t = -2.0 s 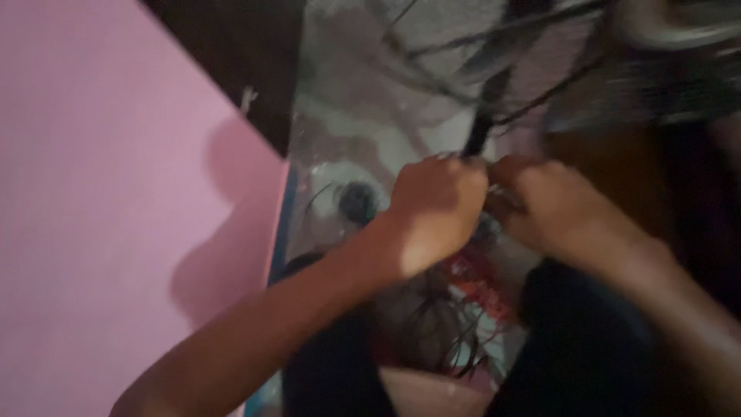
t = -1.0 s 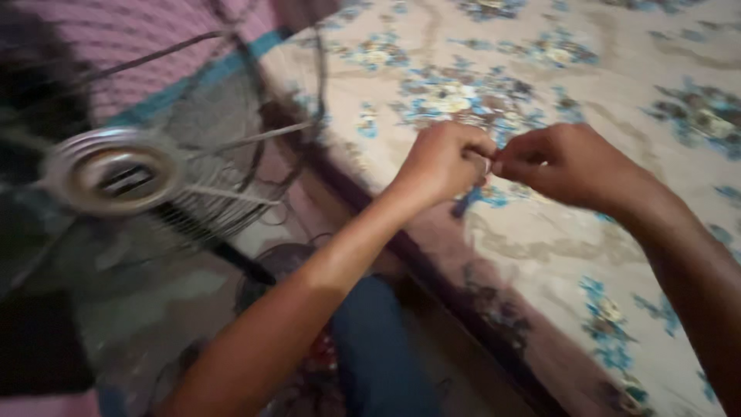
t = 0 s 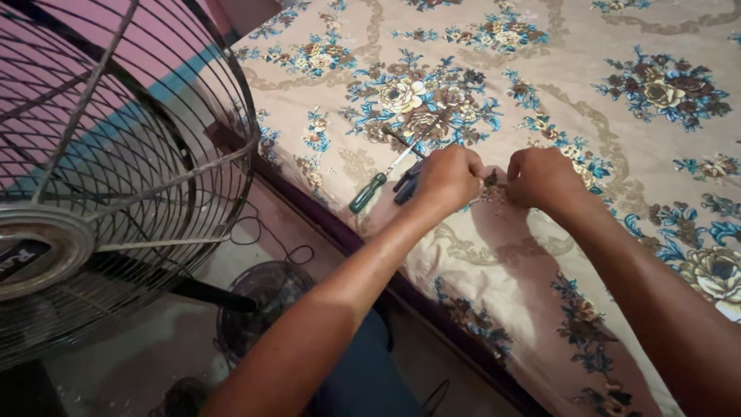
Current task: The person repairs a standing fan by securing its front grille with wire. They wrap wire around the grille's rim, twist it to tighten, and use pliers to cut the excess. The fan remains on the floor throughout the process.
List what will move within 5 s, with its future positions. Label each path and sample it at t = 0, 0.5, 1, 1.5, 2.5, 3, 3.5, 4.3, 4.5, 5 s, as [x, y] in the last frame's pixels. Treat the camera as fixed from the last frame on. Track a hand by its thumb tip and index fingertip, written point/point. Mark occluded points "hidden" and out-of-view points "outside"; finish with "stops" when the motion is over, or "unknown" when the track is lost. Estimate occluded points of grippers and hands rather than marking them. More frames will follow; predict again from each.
black standing fan with wire grille: [70, 197] [70, 197] [70, 197] [70, 197] [70, 197] [68, 154] [89, 151] [98, 150] [95, 148] [90, 151]
small metal wire fastener: [468, 171] [419, 157] [332, 130] outside outside outside outside outside outside outside
left hand: [477, 180]/[482, 175] [468, 184]/[471, 181] [318, 138]/[324, 123] outside outside outside outside outside outside outside
right hand: [512, 189]/[515, 183] [509, 190]/[511, 184] [351, 123]/[347, 115] outside outside outside outside outside outside outside

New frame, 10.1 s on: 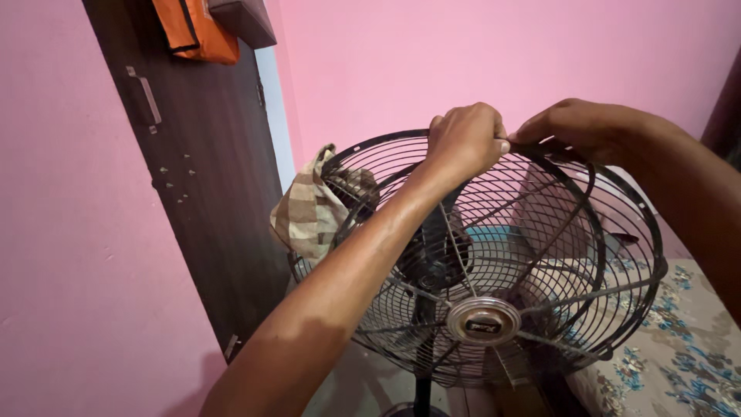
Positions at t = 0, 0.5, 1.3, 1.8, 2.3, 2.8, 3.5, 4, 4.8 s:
black standing fan with wire grille: [476, 268] [477, 268] [477, 270] [476, 272] [484, 272] [455, 275] [462, 276] [465, 277] [468, 272]
left hand: [507, 148]/[499, 149] [504, 146]/[503, 146] [487, 163]/[472, 151] [461, 217]/[429, 162] [472, 213]/[444, 169] [451, 198]/[448, 139] [463, 197]/[450, 161] [467, 208]/[454, 161] [508, 159]/[503, 148]
right hand: [523, 134]/[520, 150] [518, 134]/[523, 150] [523, 141]/[511, 149] [522, 142]/[509, 149] [522, 138]/[509, 150] [518, 146]/[512, 154] [516, 155]/[512, 150] [513, 155]/[512, 151] [522, 152]/[515, 144]

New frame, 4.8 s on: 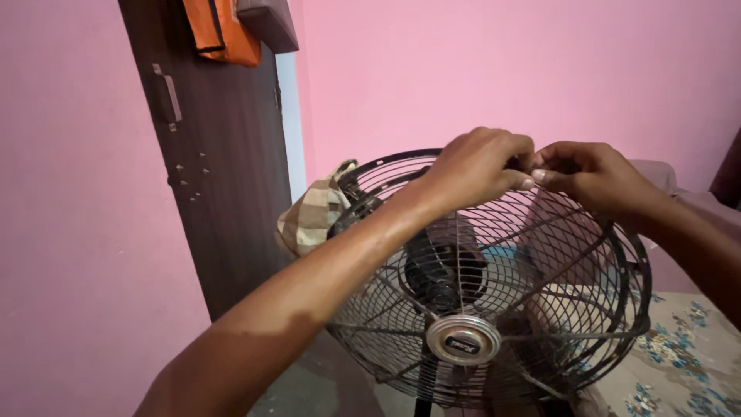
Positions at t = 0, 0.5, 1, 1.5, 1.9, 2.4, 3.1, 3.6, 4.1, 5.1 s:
black standing fan with wire grille: [477, 292] [479, 290] [485, 292] [480, 292] [474, 292] [482, 293] [468, 291] [462, 294] [458, 291] [438, 277]
small metal wire fastener: [534, 170] [526, 169] [529, 168] [531, 168] [535, 168] [532, 169] [530, 167] [527, 176] [521, 171] [453, 172]
left hand: [526, 184]/[521, 173] [514, 155]/[523, 158] [525, 207]/[506, 164] [476, 245]/[463, 163] [474, 240]/[474, 164] [480, 185]/[471, 175] [466, 217]/[459, 178] [464, 226]/[454, 183] [458, 216]/[455, 180] [391, 202]/[402, 164]
right hand: [539, 178]/[533, 170] [536, 179]/[530, 169] [532, 177]/[528, 168] [535, 177]/[532, 174] [542, 173]/[533, 176] [535, 175]/[532, 173] [536, 172]/[529, 175] [538, 183]/[523, 172] [525, 176]/[522, 173] [454, 162]/[453, 175]

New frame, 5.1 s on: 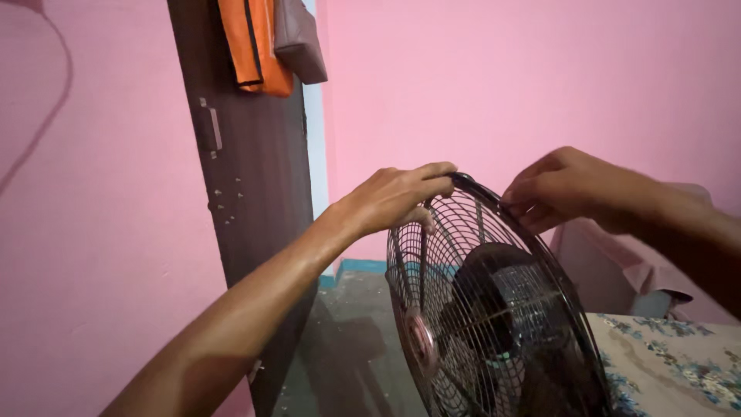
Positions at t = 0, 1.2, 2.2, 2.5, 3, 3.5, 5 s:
small metal wire fastener: [502, 203] [505, 208] [496, 205] [495, 208] [488, 203] [488, 209] [484, 212]
left hand: [435, 232]/[447, 193] [440, 239]/[446, 235] [483, 208]/[484, 223] [485, 216]/[482, 223] [477, 202]/[475, 214] [475, 215]/[479, 229] [475, 216]/[477, 224]
right hand: [504, 193]/[502, 206] [519, 210]/[507, 209] [511, 212]/[500, 201] [510, 213]/[500, 203] [508, 214]/[497, 206] [504, 211]/[494, 201] [500, 213]/[489, 208]

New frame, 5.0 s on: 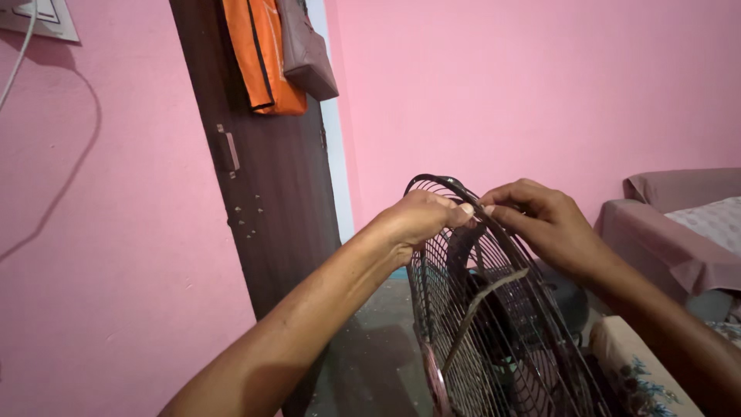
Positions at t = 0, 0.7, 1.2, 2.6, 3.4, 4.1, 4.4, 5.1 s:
right hand: [494, 212]/[484, 207] [491, 204]/[482, 189] [503, 199]/[488, 188] [500, 207]/[482, 197] [479, 199]/[474, 203] [479, 201]/[474, 207] [489, 208]/[477, 201] [489, 209]/[477, 202]

